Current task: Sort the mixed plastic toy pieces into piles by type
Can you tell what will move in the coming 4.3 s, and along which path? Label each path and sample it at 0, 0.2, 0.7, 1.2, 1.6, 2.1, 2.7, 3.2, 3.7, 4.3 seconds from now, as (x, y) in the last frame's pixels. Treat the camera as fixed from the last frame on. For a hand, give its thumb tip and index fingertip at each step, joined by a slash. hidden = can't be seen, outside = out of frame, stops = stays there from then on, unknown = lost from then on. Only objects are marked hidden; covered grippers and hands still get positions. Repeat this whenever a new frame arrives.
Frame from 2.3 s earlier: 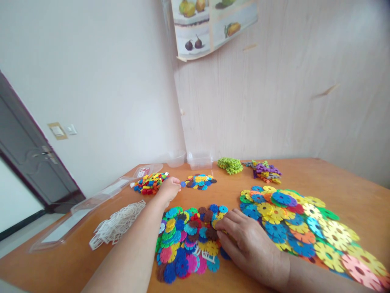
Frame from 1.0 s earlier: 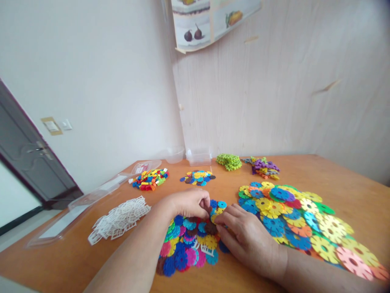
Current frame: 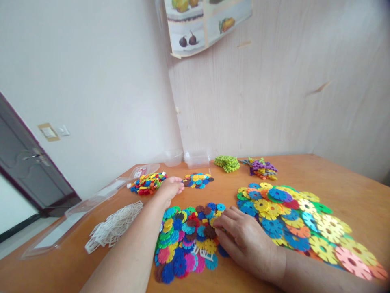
small brown disc: hidden hidden (198, 201) (198, 205) (201, 207) (201, 203) (194, 193) hidden hidden hidden
small light blue disc: hidden hidden hidden hidden hidden hidden hidden hidden (208, 210) (192, 188)
left hand: (184, 186)/(183, 182) (187, 187)/(187, 184) (200, 210)/(203, 207) (199, 209)/(199, 204) (199, 213)/(200, 207) (201, 209)/(202, 203) (194, 193)/(193, 193) (185, 185)/(184, 182) (207, 213)/(207, 207) (191, 189)/(190, 187)

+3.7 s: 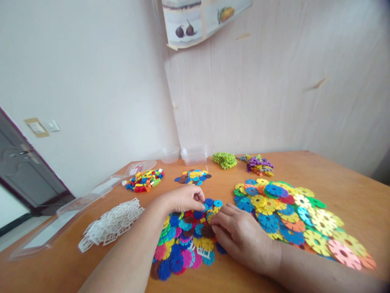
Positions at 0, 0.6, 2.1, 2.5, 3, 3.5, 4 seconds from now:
small light blue disc: (205, 207) (189, 185) hidden hidden hidden hidden hidden
small blue disc: (209, 201) (209, 201) (200, 189) hidden hidden hidden hidden
left hand: (204, 210)/(204, 204) (188, 186)/(187, 184) (199, 189)/(200, 191) (185, 181)/(183, 177) (205, 202)/(207, 198) (204, 202)/(204, 198) (184, 180)/(181, 175)

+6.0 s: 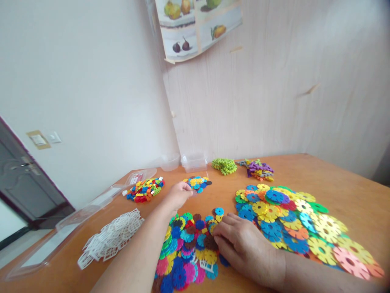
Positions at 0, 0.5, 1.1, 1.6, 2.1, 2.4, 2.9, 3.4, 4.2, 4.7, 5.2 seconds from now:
small dark blue disc: (200, 225) (200, 225) (202, 224) (194, 202) hidden hidden hidden hidden hidden hidden hidden
small brown disc: (197, 217) (197, 217) (197, 217) (197, 217) (197, 217) (198, 214) (195, 204) hidden hidden hidden hidden
left hand: (193, 194)/(191, 192) (195, 200)/(195, 196) (200, 229)/(202, 221) (194, 202)/(193, 198) (190, 195)/(190, 191) (198, 220)/(200, 211) (196, 207)/(196, 203) (188, 186)/(185, 184) (172, 175)/(173, 180) (161, 219)/(167, 216) (179, 215)/(179, 206)

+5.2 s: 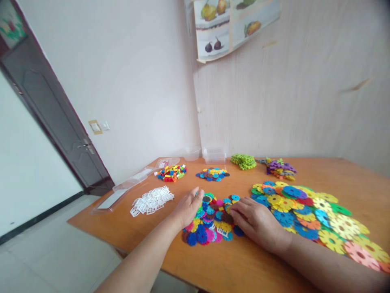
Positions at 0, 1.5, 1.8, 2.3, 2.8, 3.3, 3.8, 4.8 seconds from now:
small light blue disc: (235, 198) (235, 196) (228, 182) (223, 175) hidden hidden hidden hidden
small blue disc: hidden hidden hidden hidden (233, 197) (232, 196) (219, 176) hidden
left hand: (202, 192)/(200, 188) (196, 184)/(199, 188) (196, 185)/(198, 189) stops
right hand: (233, 212)/(233, 219) (236, 196)/(241, 199) (231, 181)/(231, 184) (221, 174)/(221, 175) (236, 199)/(240, 196) (233, 202)/(239, 197) (218, 175)/(219, 174) (211, 189)/(215, 188)

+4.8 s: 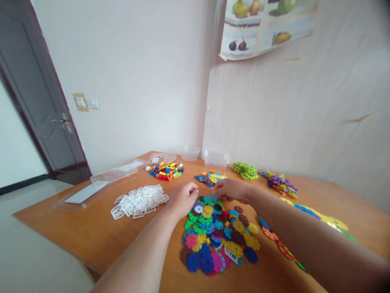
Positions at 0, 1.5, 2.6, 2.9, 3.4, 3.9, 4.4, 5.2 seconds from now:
small teal disc: (214, 197) (219, 185) hidden hidden hidden hidden hidden hidden
large green flower disc: hidden (206, 199) (206, 199) (206, 199) (205, 197) (232, 182) (294, 199) (338, 228)
left hand: (197, 192)/(199, 192) (197, 196)/(201, 197) (194, 198)/(198, 199) (194, 198)/(199, 199) (195, 198)/(200, 200) (194, 196)/(199, 198) (194, 194)/(197, 196) (195, 194)/(197, 195)
right hand: (213, 196)/(217, 195) (217, 176)/(219, 178) (204, 197)/(208, 196) (215, 178)/(217, 181) (205, 201)/(213, 199) (232, 182)/(232, 180) (290, 198)/(293, 199) (338, 224)/(338, 224)

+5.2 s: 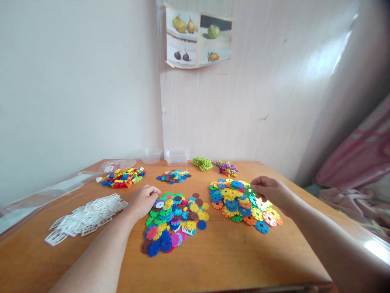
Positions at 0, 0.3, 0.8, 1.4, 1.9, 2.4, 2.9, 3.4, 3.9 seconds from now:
small brown disc: hidden hidden hidden hidden (178, 199) (180, 187) (182, 178) hidden hidden
small teal disc: hidden hidden hidden hidden hidden hidden hidden (178, 200) (182, 182)
right hand: (251, 187)/(252, 187) (258, 189)/(258, 188) (255, 189)/(254, 189) (200, 199)/(197, 201) (180, 200)/(178, 201) (183, 185)/(185, 188) (178, 173)/(178, 175) (180, 204)/(180, 199) (181, 179)/(181, 180)

